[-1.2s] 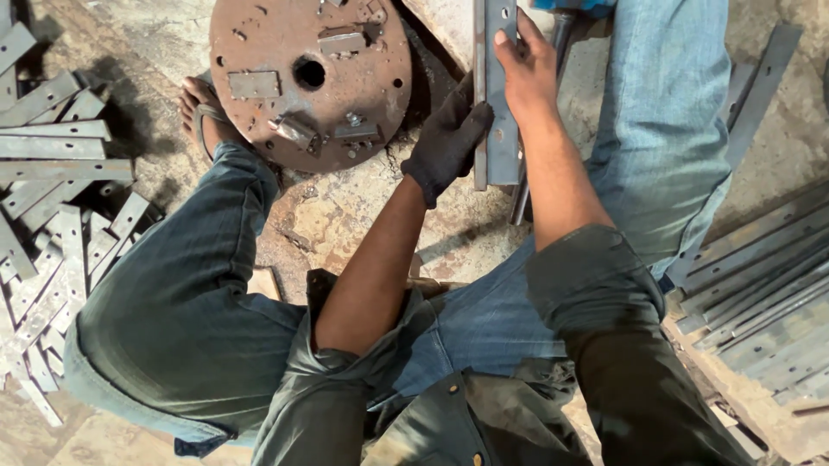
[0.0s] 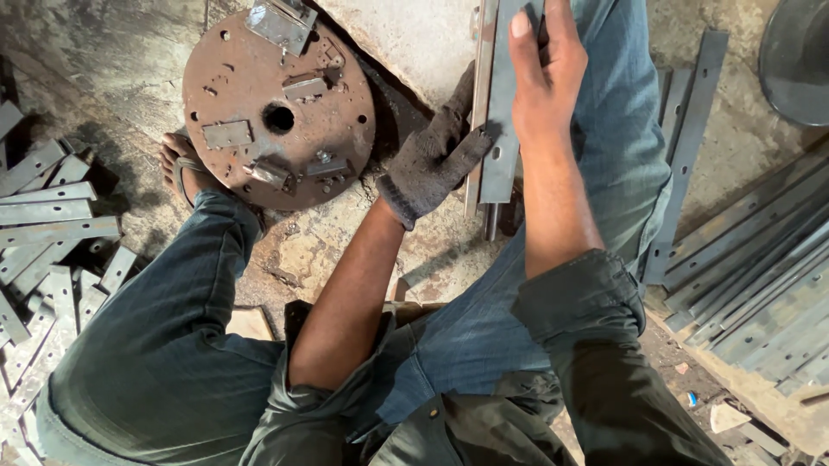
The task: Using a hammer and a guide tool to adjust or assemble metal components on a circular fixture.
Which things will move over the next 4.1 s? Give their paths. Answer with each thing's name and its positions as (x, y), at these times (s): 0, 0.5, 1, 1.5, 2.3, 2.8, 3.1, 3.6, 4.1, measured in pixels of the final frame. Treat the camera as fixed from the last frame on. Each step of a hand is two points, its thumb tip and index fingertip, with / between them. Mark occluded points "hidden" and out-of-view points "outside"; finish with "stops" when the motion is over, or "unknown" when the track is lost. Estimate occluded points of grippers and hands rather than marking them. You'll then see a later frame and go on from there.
flat gray metal strip with holes: (506, 78) (504, 78) (501, 80) (484, 85) (403, 123) (343, 133) (345, 135) (351, 133) (349, 141)
long narrow steel guide bar: (483, 78) (481, 78) (479, 80) (458, 88) (329, 105) stops
blue-headed hammer with steel handle: (494, 220) (494, 220) (494, 220) (494, 220) (494, 220) (494, 220) (494, 220) (512, 82) (369, 136)
left hand: (493, 138)/(468, 66) (492, 137)/(467, 70) (490, 135)/(468, 75) (466, 127)/(453, 75) (386, 169)/(399, 177) (375, 191)/(380, 190) (366, 178)/(371, 171) (362, 169)/(371, 175) (359, 170)/(369, 181)
right hand: (518, 25)/outside (516, 25)/outside (512, 24)/outside (494, 44)/(509, 7) (403, 87)/(405, 56) (338, 117)/(336, 88) (334, 116)/(337, 83) (519, 77)/(551, 58) (406, 122)/(422, 127)

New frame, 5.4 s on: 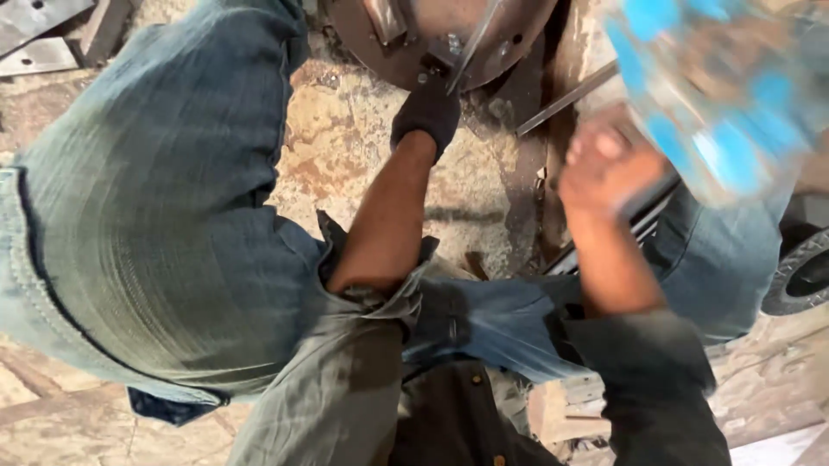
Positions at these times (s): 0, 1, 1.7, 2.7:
flat gray metal strip with holes: (481, 28) (483, 24) outside (684, 73)
long narrow steel guide bar: (589, 84) (589, 84) (589, 84) (666, 115)
blue-headed hammer with steel handle: (661, 149) (561, 100) (633, 112) (666, 179)
left hand: (457, 78)/(444, 92) (458, 84)/(450, 94) (455, 86)/(449, 102) (618, 159)/(582, 133)
right hand: (588, 105)/(578, 115) (534, 100)/(539, 111) (607, 106)/(606, 126) (649, 81)/(645, 78)

